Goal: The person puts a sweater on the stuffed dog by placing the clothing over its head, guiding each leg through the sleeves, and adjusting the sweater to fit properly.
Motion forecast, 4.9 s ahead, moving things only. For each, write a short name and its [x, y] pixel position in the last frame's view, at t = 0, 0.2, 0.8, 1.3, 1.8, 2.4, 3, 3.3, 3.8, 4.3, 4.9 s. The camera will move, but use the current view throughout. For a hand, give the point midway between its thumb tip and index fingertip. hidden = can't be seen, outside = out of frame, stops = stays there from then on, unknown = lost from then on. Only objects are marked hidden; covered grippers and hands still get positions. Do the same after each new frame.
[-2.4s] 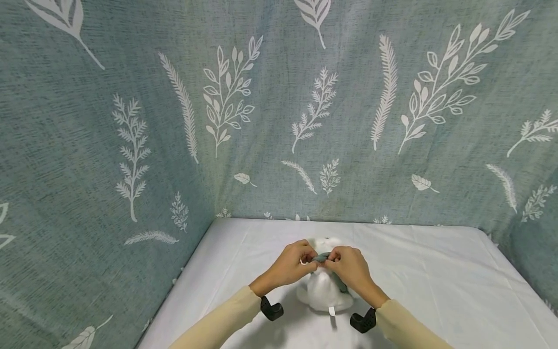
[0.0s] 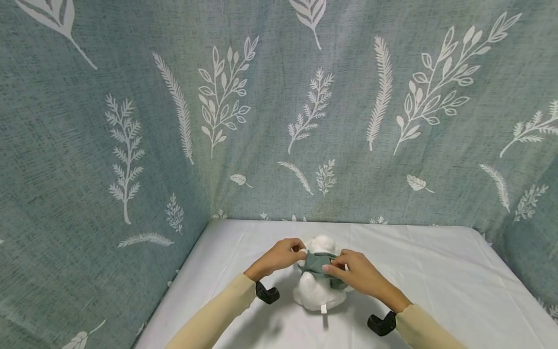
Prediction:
white stuffed dog: [320, 278] [320, 278] [319, 277] [320, 278] [319, 277] [321, 275] [323, 275] [323, 270] [324, 253] [326, 263] [325, 266]
small green sweater: [321, 265] [322, 264] [324, 267] [324, 267] [323, 269] [327, 267] [331, 271] [329, 267] [327, 272] [327, 285] [328, 289]
left hand: [300, 254] [304, 258] [303, 256] [305, 258] [300, 255] [296, 257] [303, 261] [304, 260] [309, 259] [311, 266] [308, 266]
right hand: [320, 272] [313, 267] [322, 273] [315, 268] [320, 272] [333, 255] [332, 269] [330, 265] [330, 258] [330, 270] [331, 273]

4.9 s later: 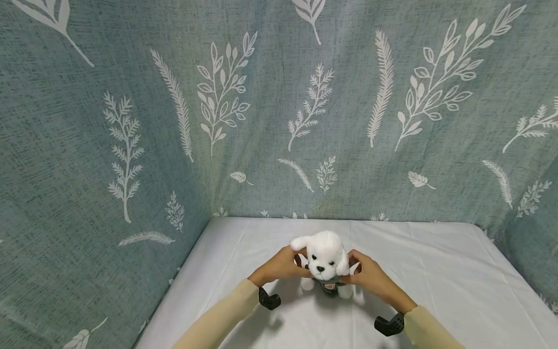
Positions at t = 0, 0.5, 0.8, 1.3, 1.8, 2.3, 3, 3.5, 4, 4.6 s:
small green sweater: [329, 286] [329, 284] [329, 284] [329, 285] [330, 285] [335, 282] [333, 276] stops
left hand: [308, 264] [304, 233] [322, 236] [333, 247] [329, 250] [331, 251] [324, 251] stops
right hand: [332, 271] [337, 272] [338, 272] [340, 273] [337, 270] [338, 270] [340, 258] [334, 260] [345, 268] [335, 256]

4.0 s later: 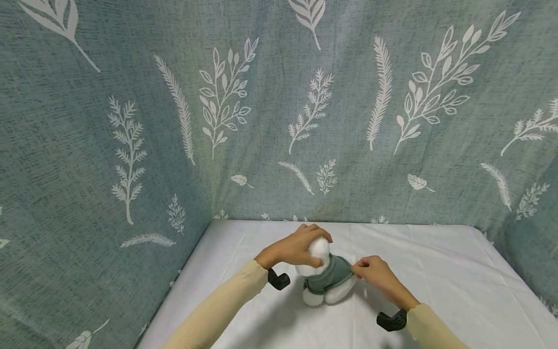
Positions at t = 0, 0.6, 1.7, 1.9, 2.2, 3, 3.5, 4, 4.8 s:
white stuffed dog: [324, 271] [325, 272] [324, 272] [324, 272] [325, 272] [320, 269] [320, 267] [320, 266] [329, 253]
left hand: [319, 251] [321, 253] [319, 253] [320, 254] [321, 253] [316, 234] [297, 241] [306, 255] [312, 266]
right hand: [345, 270] [336, 258] [347, 283] [348, 286] [336, 266] [325, 269] [315, 284] [312, 285] [336, 260]

